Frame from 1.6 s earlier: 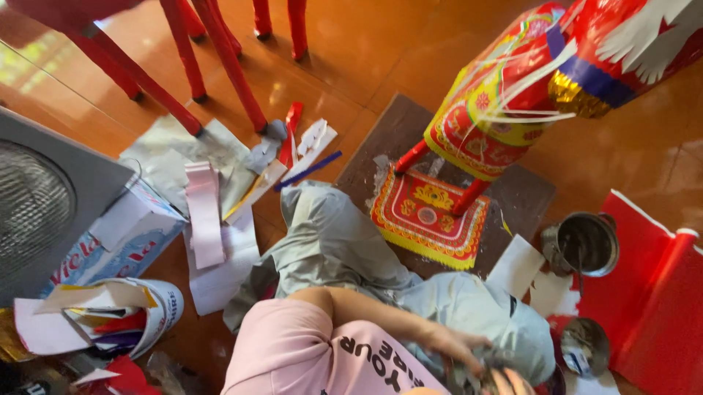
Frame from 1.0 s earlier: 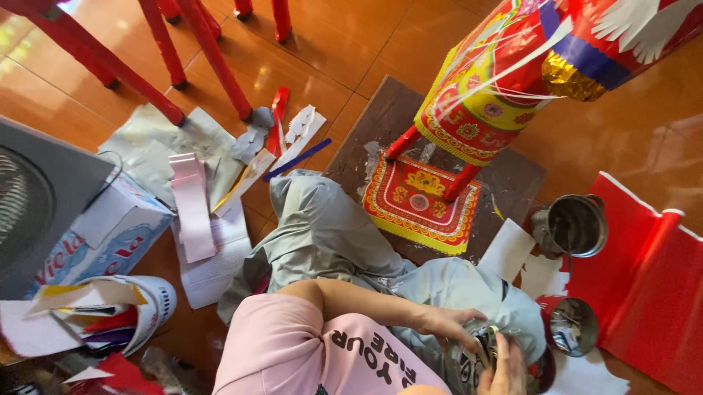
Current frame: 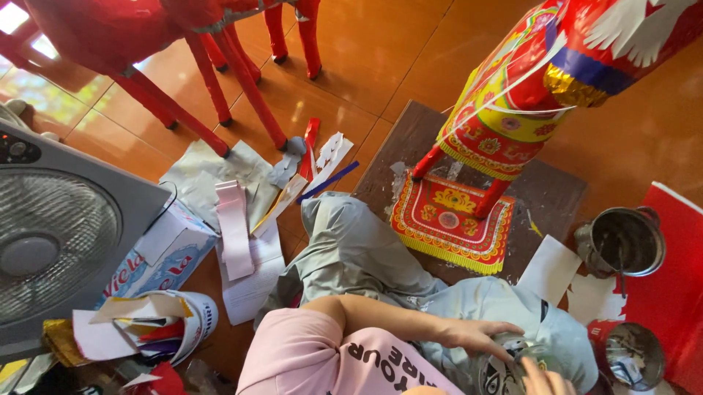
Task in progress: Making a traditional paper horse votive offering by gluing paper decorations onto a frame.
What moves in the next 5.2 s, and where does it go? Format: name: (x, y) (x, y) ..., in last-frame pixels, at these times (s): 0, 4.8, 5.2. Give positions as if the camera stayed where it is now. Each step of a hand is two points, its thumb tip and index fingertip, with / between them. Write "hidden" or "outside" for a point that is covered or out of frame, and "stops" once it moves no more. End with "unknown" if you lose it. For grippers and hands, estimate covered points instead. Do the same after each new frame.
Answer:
clear plastic bowl of paper cutouts: (507, 369) (442, 244) (442, 240)
left hand: (509, 361)/(524, 335) (426, 231)/(429, 215) (425, 223)/(431, 209)

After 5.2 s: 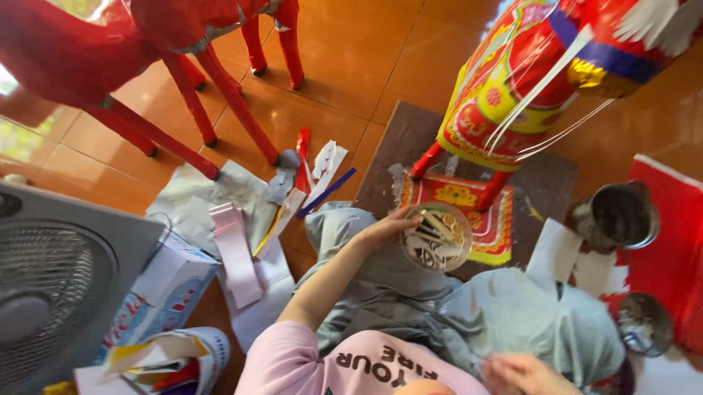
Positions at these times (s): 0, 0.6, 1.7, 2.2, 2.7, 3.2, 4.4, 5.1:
clear plastic bowl of paper cutouts: (437, 237) (440, 236) (429, 221) (422, 223) (431, 220) (432, 224) stops
left hand: (419, 221)/(424, 206) (425, 228)/(418, 209) (424, 222)/(426, 218) (420, 223)/(424, 214) (427, 216)/(426, 214) (429, 222)/(427, 217) (430, 240)/(434, 237) (434, 237)/(433, 236)
right hand: (498, 354)/(485, 350) (471, 242)/(463, 222) (460, 232)/(471, 216) (453, 234)/(465, 216) (462, 233)/(469, 218) (460, 238)/(468, 223) stops

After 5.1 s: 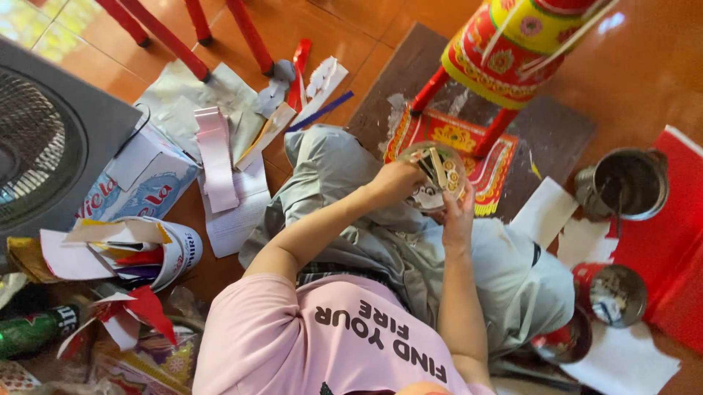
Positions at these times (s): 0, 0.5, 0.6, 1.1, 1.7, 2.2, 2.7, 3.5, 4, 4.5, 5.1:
clear plastic bowl of paper cutouts: (431, 177) (434, 171) (442, 169) (604, 236) outside outside (538, 388) (538, 388) hidden hidden hidden
black-and-white paper eye cutout: hidden (392, 156) (382, 145) (375, 133) (356, 133) (368, 138) (371, 151) (446, 174) (434, 172) (439, 168) outside
black-and-white paper eye cutout: hidden hidden hidden hidden hidden hidden hidden (444, 185) (431, 182) (443, 174) (512, 161)
left hand: (422, 186)/(421, 185) (390, 147)/(391, 147) (378, 137)/(381, 138) (370, 128)/(371, 129) (350, 126)/(352, 124) (365, 131)/(367, 133) (370, 142)/(369, 143) (446, 175)/(451, 166) (434, 168)/(433, 164) (435, 173)/(439, 169) outside
right hand: (446, 193)/(457, 175) (453, 190)/(462, 175) (463, 190)/(472, 175) (603, 278)/(638, 259) outside outside outside (470, 171)/(470, 169) (431, 187)/(432, 185) (441, 174)/(439, 172) (532, 162)/(525, 156)

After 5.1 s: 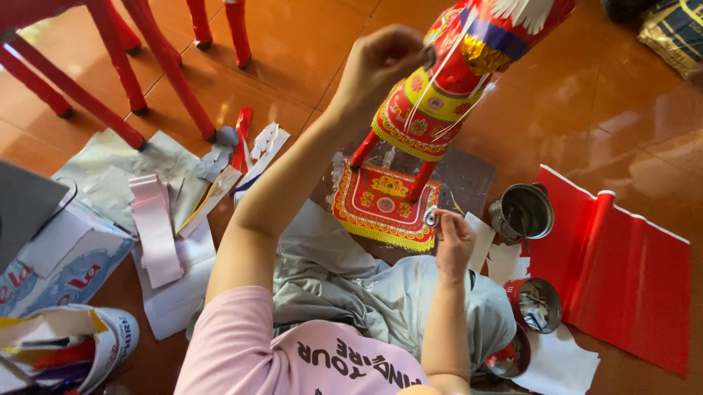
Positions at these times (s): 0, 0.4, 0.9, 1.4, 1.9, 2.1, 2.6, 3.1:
black-and-white paper eye cutout: (429, 56) (480, 22) (471, 42) (461, 44) (465, 35) (467, 34) (468, 38) (462, 47)
black-and-white paper eye cutout: (431, 217) (470, 222) (556, 97) (536, 67) (537, 59) (539, 59) (537, 62) (534, 71)
left hand: (424, 61)/(425, 55) (476, 20)/(477, 11) (467, 43)/(455, 35) (458, 45)/(452, 39) (446, 54)/(458, 36) (446, 67)/(471, 38) (439, 69)/(471, 40) (443, 65)/(468, 30)
right hand: (445, 216)/(439, 212) (481, 218)/(482, 213) (574, 95)/(575, 97) (544, 63)/(552, 63) (546, 60)/(544, 63) (541, 60)/(545, 49) (533, 69)/(542, 55) (546, 76)/(543, 58)

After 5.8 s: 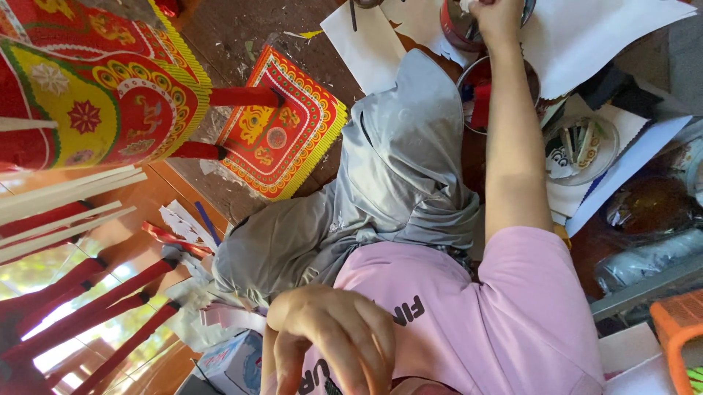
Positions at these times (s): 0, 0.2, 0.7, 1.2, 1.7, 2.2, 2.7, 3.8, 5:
small white scalloped paper cutout: (468, 5) (468, 12) (402, 42) (314, 82) outside outside outside (369, 103) (363, 89)
small white paper cutout: hidden hidden hidden (300, 178) (295, 199) (210, 257) (241, 261) (235, 263) (250, 259)
left hand: (273, 388)/(352, 391) (303, 352)/(363, 337) (355, 164)/(349, 141) (296, 176)/(297, 177) (291, 198)/(294, 198) (216, 245)/(210, 247) (236, 257)/(234, 259) (234, 262)/(231, 265) (246, 260)/(246, 261)
right hand: outside (471, 4)/(475, 2) (384, 108)/(390, 109) (316, 78)/(310, 77) outside outside outside (358, 104)/(370, 93) (352, 91)/(362, 80)

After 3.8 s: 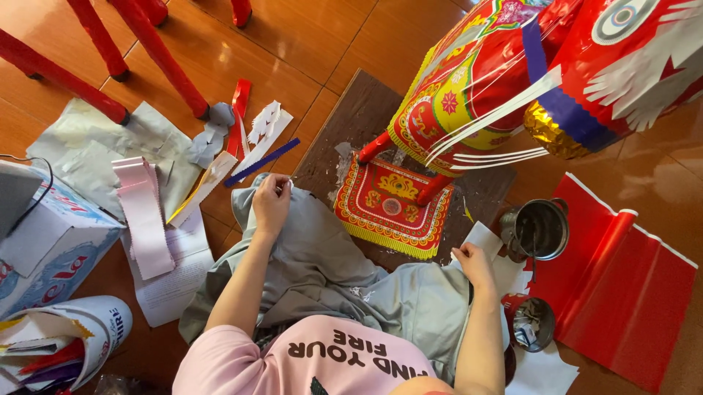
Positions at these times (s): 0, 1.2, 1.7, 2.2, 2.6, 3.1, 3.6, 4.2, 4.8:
small white scalloped paper cutout: (455, 255) (464, 247) (467, 259) (467, 263) (466, 265) (467, 263) (474, 256) (484, 249) (557, 231)
small white paper cutout: (289, 183) (294, 195) (297, 190) (301, 184) (303, 188) (302, 189) (303, 193) (304, 192) (308, 196)
left hand: (290, 182)/(285, 179) (292, 192)/(289, 191) (296, 187)/(293, 186) (300, 186)/(298, 183) (302, 185)/(299, 183) (301, 187)/(298, 184) (303, 191)/(299, 189) (303, 189)/(299, 188) (308, 192)/(304, 190)
right hand: (453, 248)/(460, 252) (461, 241)/(468, 245) (463, 250)/(470, 255) (464, 257)/(471, 263) (465, 258)/(471, 263) (465, 258)/(471, 261) (473, 252)/(476, 252) (485, 246)/(486, 246) (562, 226)/(562, 227)

